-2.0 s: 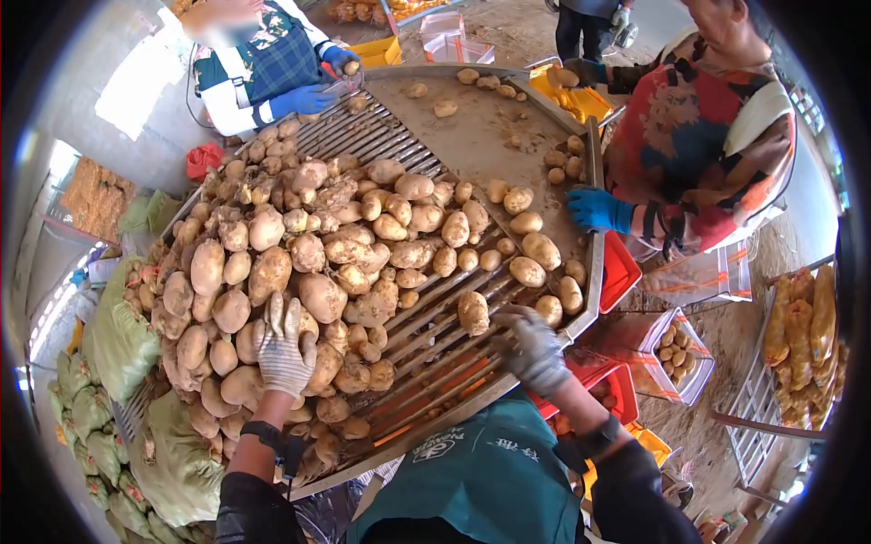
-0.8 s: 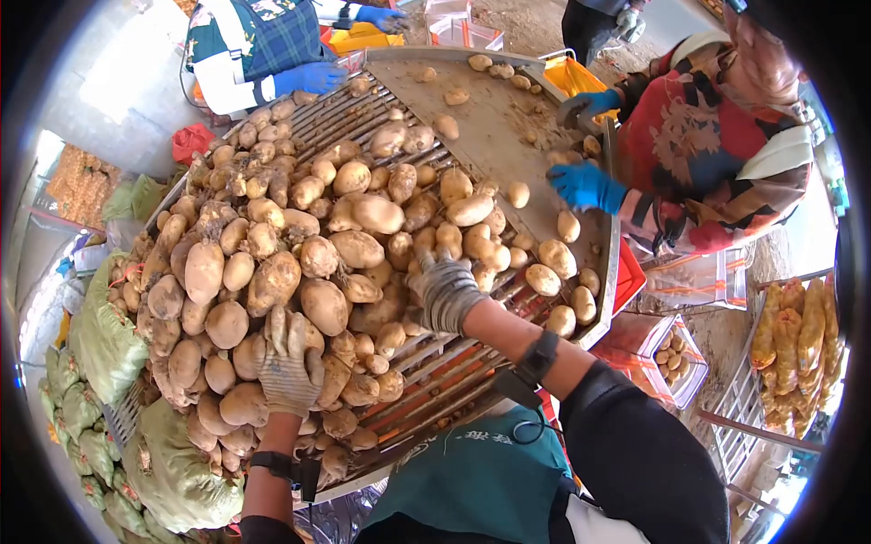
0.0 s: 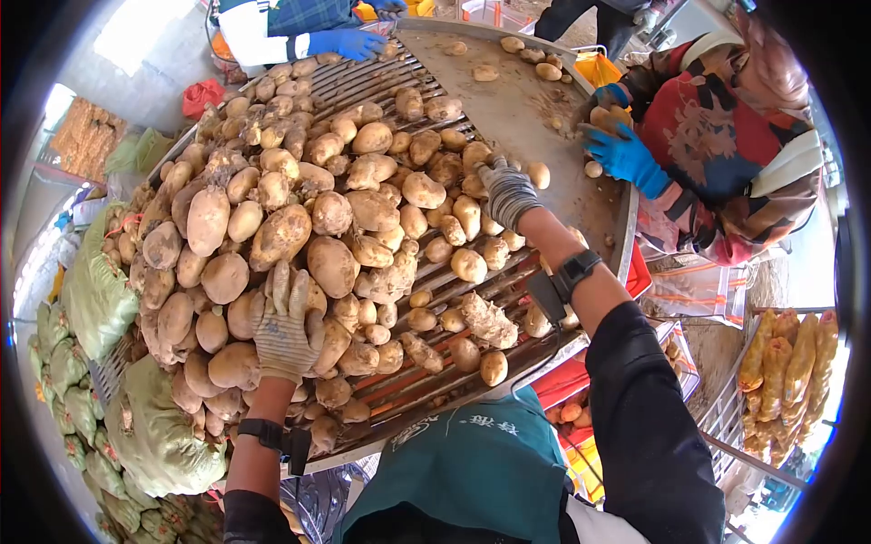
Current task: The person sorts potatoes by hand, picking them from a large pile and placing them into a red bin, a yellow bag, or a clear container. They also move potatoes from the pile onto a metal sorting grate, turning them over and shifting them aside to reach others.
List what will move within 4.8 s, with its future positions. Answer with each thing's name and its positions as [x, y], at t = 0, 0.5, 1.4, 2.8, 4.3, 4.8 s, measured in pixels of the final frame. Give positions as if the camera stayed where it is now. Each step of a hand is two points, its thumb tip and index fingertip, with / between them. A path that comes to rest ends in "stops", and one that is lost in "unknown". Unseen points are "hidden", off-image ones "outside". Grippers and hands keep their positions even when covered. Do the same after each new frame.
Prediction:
large double-lobed potato: [476, 166] [470, 182] [524, 302] [616, 474] hidden hidden
long knobbly muddy potato: [487, 321] [487, 321] [487, 321] [487, 321] [504, 356] [522, 380]
right hand: [490, 198]/[481, 164] [484, 164]/[467, 145] [581, 256]/[520, 255] [641, 473]/[625, 461] [523, 369]/[524, 340] [545, 365]/[537, 333]

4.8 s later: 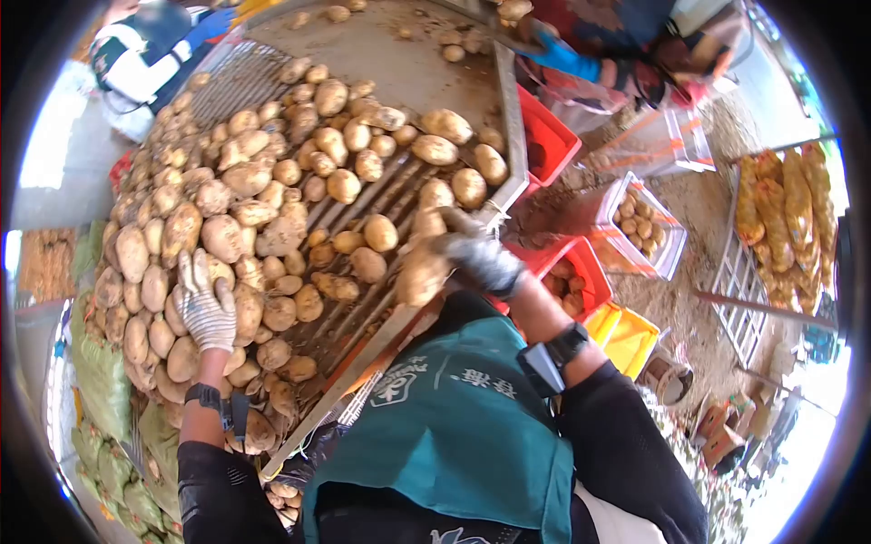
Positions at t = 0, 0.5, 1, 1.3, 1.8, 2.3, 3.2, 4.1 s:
long knobbly muddy potato: [423, 272] [622, 362] hidden hidden hidden hidden hidden hidden
blemished oblong potato: [384, 118] [384, 118] [384, 118] [384, 118] [373, 111] [560, 315] hidden hidden
handful of reject potatoes: hidden hidden hidden hidden hidden hidden [307, 165] [331, 182]
right hand: [429, 244]/[423, 218] [635, 351]/[643, 351] [440, 231]/[424, 194] [410, 217]/[389, 192] [367, 123]/[367, 103] [557, 320]/[557, 316] [321, 178]/[311, 159] [338, 178]/[338, 175]

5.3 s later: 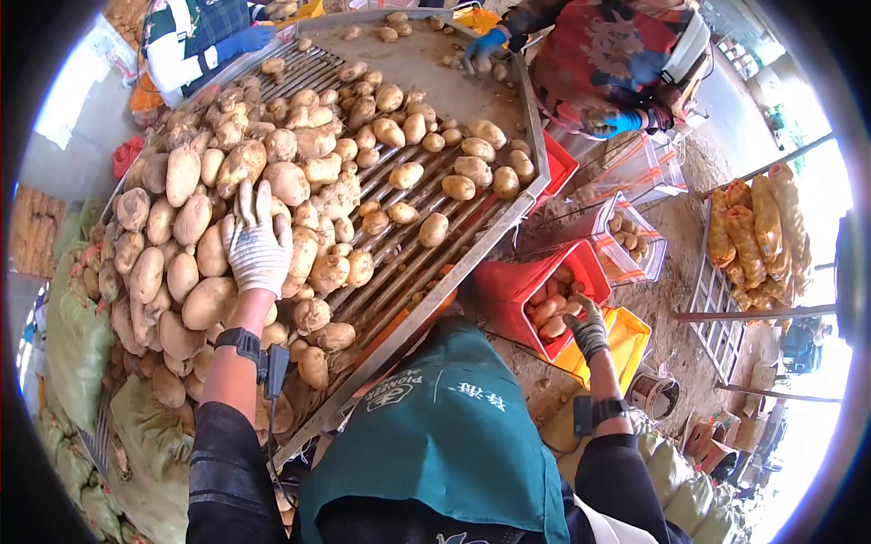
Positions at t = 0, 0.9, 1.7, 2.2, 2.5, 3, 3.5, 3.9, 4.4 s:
handful of small pale potatoes: hidden hidden hidden [473, 137] [433, 138] [496, 134] [633, 224] [570, 194] [631, 235]
left hand: [280, 216]/[263, 183] [231, 220]/[223, 182] [234, 215]/[226, 194] [235, 214]/[225, 197] [234, 213]/[226, 195] [234, 213]/[223, 194] stops
right hand: [568, 316]/[580, 293] [465, 196]/[454, 176] [460, 124]/[452, 109] [464, 125]/[472, 129] [432, 139]/[435, 126] [518, 122]/[490, 114] [639, 212]/[624, 207] [586, 177]/[559, 170] [633, 233]/[628, 231]

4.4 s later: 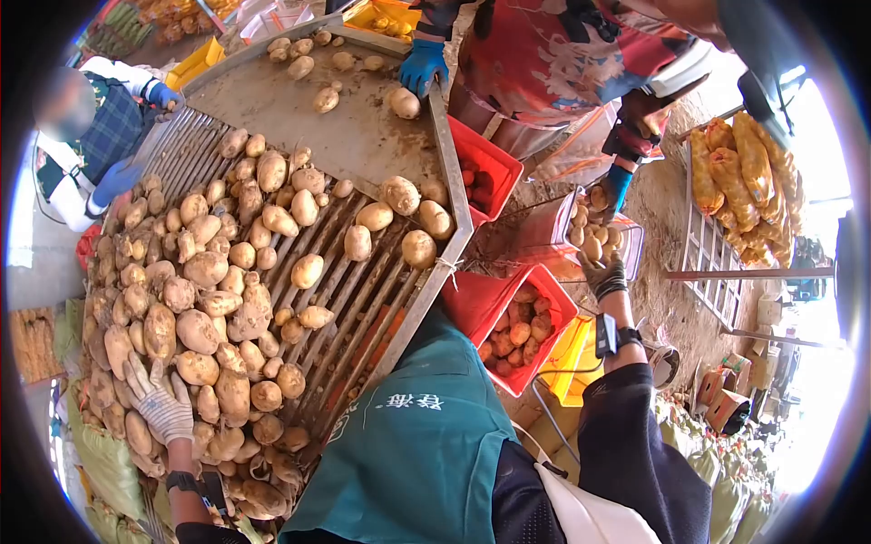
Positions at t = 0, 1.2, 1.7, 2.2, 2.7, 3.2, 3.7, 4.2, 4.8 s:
few small round potatoes: hidden [252, 240] [301, 302] [514, 286] hidden hidden hidden hidden hidden
lumpy misshapen potato cluster: hidden hidden hidden hidden hidden hidden hidden [241, 202] [296, 253]
right hand: [598, 244]/[592, 239] [268, 273]/[257, 254] [304, 273]/[287, 277] [523, 255]/[513, 270] [452, 240]/[447, 225] [300, 213]/[283, 192] [303, 202]/[294, 187] [250, 216]/[230, 186] [308, 234]/[283, 230]

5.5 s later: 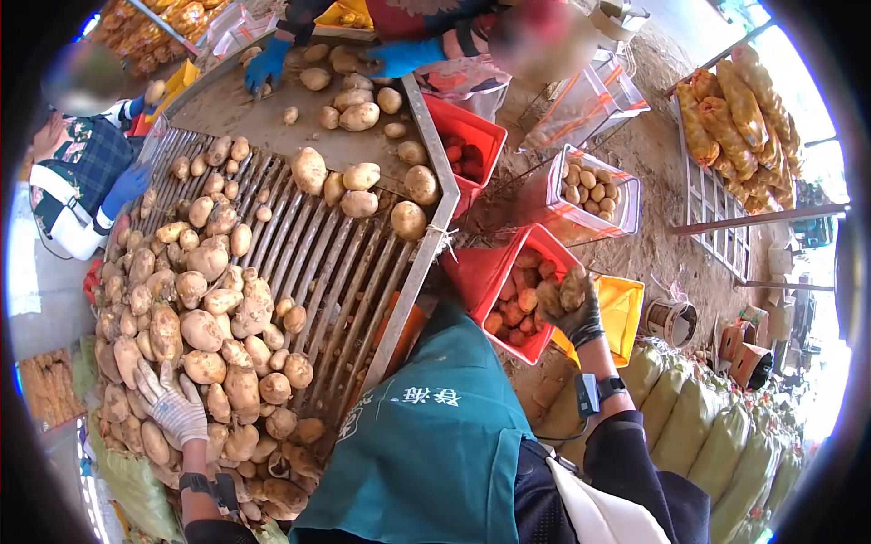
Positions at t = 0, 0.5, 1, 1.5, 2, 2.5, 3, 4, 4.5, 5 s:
dark scarred potato: hidden hidden hidden hidden hidden [128, 289] [136, 299] [532, 257] hidden hidden
right hand: [585, 272]/[560, 273] [533, 191]/[529, 185] [175, 301]/[169, 262] [135, 304]/[144, 294] [151, 286]/[150, 272] [136, 306]/[129, 280] [143, 309]/[133, 289] [525, 244]/[529, 254] [168, 342]/[139, 308] [275, 279]/[264, 265]

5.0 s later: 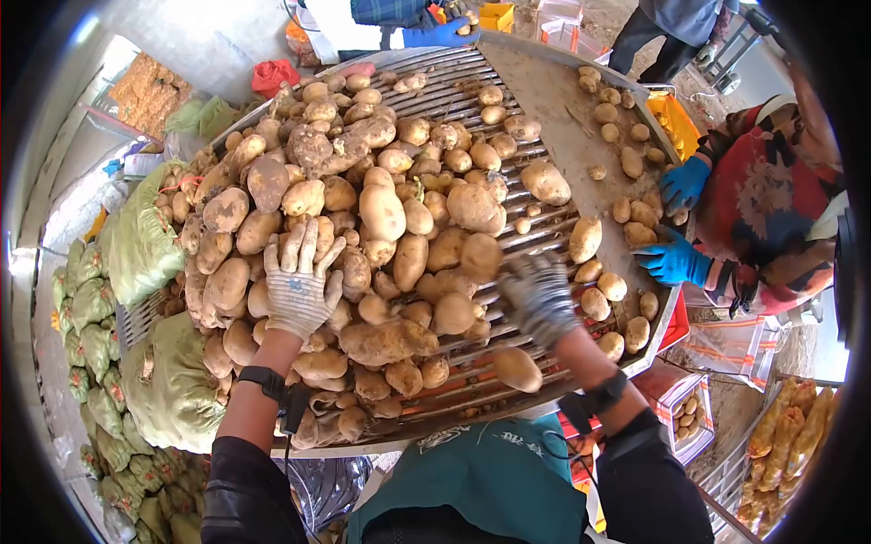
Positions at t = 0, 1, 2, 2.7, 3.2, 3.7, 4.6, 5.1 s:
small brownish potato: hidden hidden hidden hidden hidden [416, 223] [624, 448] hidden
right hand: [505, 298]/[506, 277] [503, 179]/[510, 148] [395, 243]/[398, 210] [405, 236]/[416, 220] [408, 252]/[416, 231] [423, 241]/[422, 233] [632, 434]/[621, 427] [621, 401]/[627, 403]

